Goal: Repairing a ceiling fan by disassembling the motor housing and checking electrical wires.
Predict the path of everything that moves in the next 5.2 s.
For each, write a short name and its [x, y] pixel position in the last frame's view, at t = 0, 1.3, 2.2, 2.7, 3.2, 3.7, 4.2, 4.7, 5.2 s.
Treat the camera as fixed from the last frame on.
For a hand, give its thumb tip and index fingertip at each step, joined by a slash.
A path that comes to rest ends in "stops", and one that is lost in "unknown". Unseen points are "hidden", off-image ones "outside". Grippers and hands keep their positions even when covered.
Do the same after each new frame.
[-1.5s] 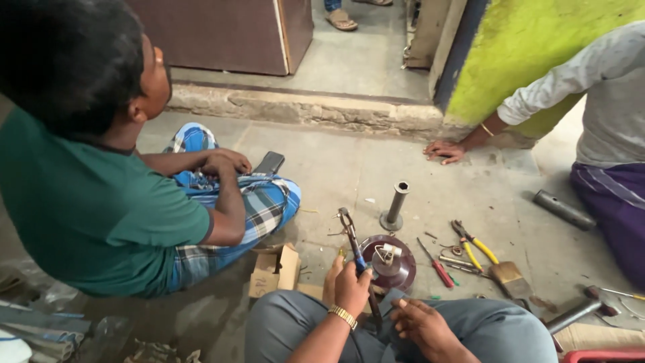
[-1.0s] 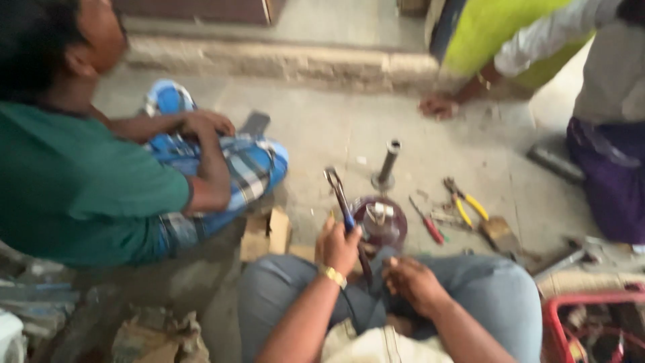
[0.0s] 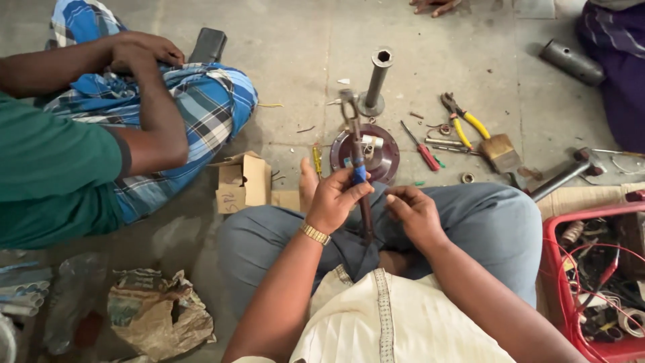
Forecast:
maroon fan downrod with blue tape: [359, 169] [337, 180] [314, 166] [306, 160] [303, 161] [311, 164] [322, 178] [329, 184] [330, 186]
left hand: [368, 188]/[367, 178] [338, 178]/[343, 163] [321, 161]/[320, 164] [324, 160]/[318, 155] [322, 163]/[313, 153] [326, 171]/[316, 158] [339, 199]/[325, 179] [339, 184]/[312, 165] [305, 175]/[301, 166]
right hand: [390, 198]/[387, 192] [386, 201]/[383, 197] [384, 199]/[381, 195] [380, 189]/[378, 185] [376, 193]/[373, 189] [376, 194]/[374, 190] [401, 134]/[391, 126] outside [359, 30]/[307, 15]

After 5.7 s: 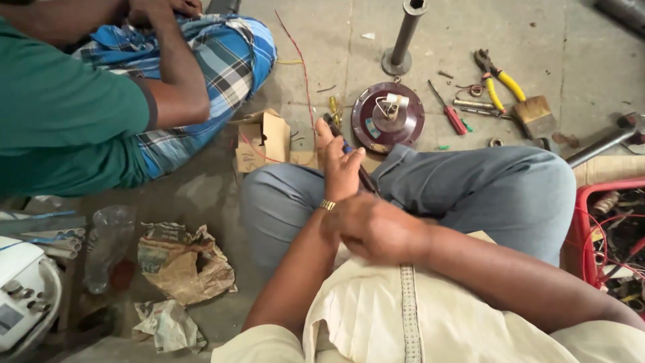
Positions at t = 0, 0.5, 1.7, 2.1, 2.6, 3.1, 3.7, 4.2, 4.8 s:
long red and black twisted wire: [277, 159] [277, 159] [300, 186] [271, 169] [266, 176] [247, 181] [242, 190] [246, 187] [249, 179]
yellow-handled pliers: [496, 78] [496, 78] [496, 78] [496, 78] [496, 78] [496, 76] [509, 60] [417, 133] [400, 134]
left hand: [360, 152]/[341, 136] [227, 143]/[229, 161] [267, 210]/[280, 190] [415, 180]/[407, 156] [410, 151]/[411, 140] [363, 129]/[369, 128] [373, 137]/[371, 130] [375, 132]/[375, 131] [374, 130]/[373, 131]
right hand: [348, 242]/[331, 237] [431, 179]/[429, 167] [608, 116]/[584, 115] [420, 161]/[421, 133] [397, 156]/[439, 92] [476, 85]/[504, 60] [506, 61]/[503, 56] [412, 152]/[405, 145] [414, 163]/[395, 119]

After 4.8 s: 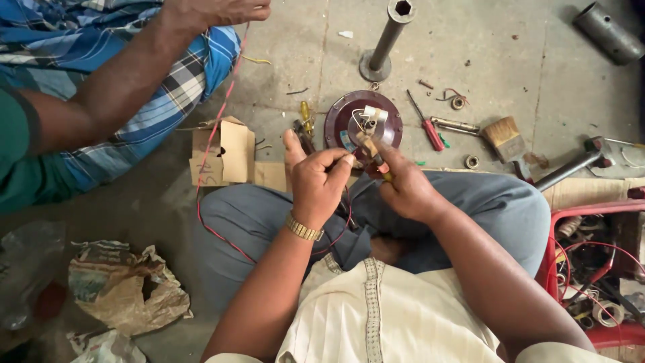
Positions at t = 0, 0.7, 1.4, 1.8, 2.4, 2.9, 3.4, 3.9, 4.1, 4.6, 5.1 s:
long red and black twisted wire: [201, 220] [200, 217] [195, 218] [197, 216] [227, 182] [202, 203] [193, 211] [244, 156] [396, 193] [415, 220] [265, 207]
yellow-handled pliers: [376, 156] [374, 168] [367, 174] [364, 169] [368, 180] [501, 95] [489, 131] [503, 125] stops
left hand: [349, 155]/[347, 155] [363, 169]/[364, 165] [379, 174]/[350, 181] [351, 162]/[350, 161] [394, 186]/[377, 183] [393, 186]/[372, 194] [364, 195]/[360, 208] [404, 244]/[398, 235] [407, 234]/[423, 227] [407, 244]/[414, 237] [424, 249]/[427, 243]
right hand: [388, 184]/[370, 136] [371, 174]/[375, 156] [363, 187]/[361, 184] [363, 177]/[368, 161] [380, 185]/[379, 166] [492, 84]/[482, 97] [458, 132]/[476, 89] [429, 255]/[432, 234] [437, 263]/[445, 255] [451, 279]/[458, 263] [440, 254]/[447, 243]

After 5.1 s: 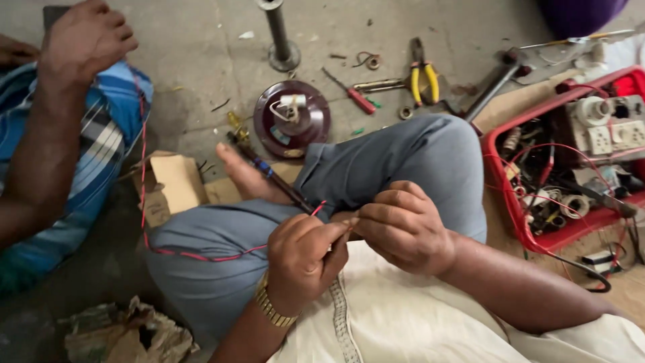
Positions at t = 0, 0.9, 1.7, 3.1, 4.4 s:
maroon fan downrod with blue tape: [269, 172] [269, 172] [269, 172] [254, 158] [255, 233]
long red and black twisted wire: [166, 250] [129, 247] [135, 245] [163, 230] [183, 203]
left hand: [344, 232]/[341, 226] [327, 234]/[318, 227] [313, 206]/[312, 196] [262, 161]/[250, 138] [263, 227]/[266, 191]
right hand: [358, 232]/[357, 220] [344, 211]/[358, 215] [327, 187]/[324, 176] [320, 164]/[319, 151] [295, 225]/[289, 192]

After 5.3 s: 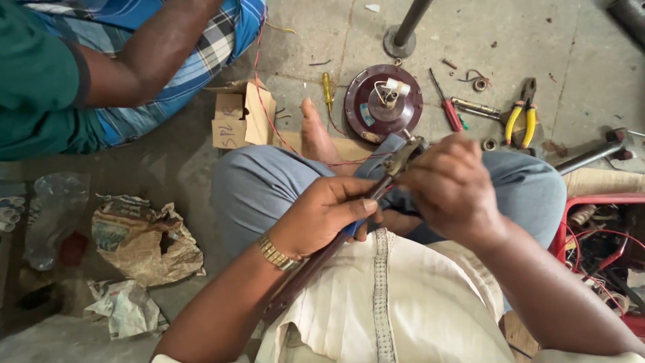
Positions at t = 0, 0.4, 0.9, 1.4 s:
right hand: [410, 185]/[403, 179] [399, 194]/[396, 183] [387, 217]/[388, 192] [395, 209]/[397, 180]

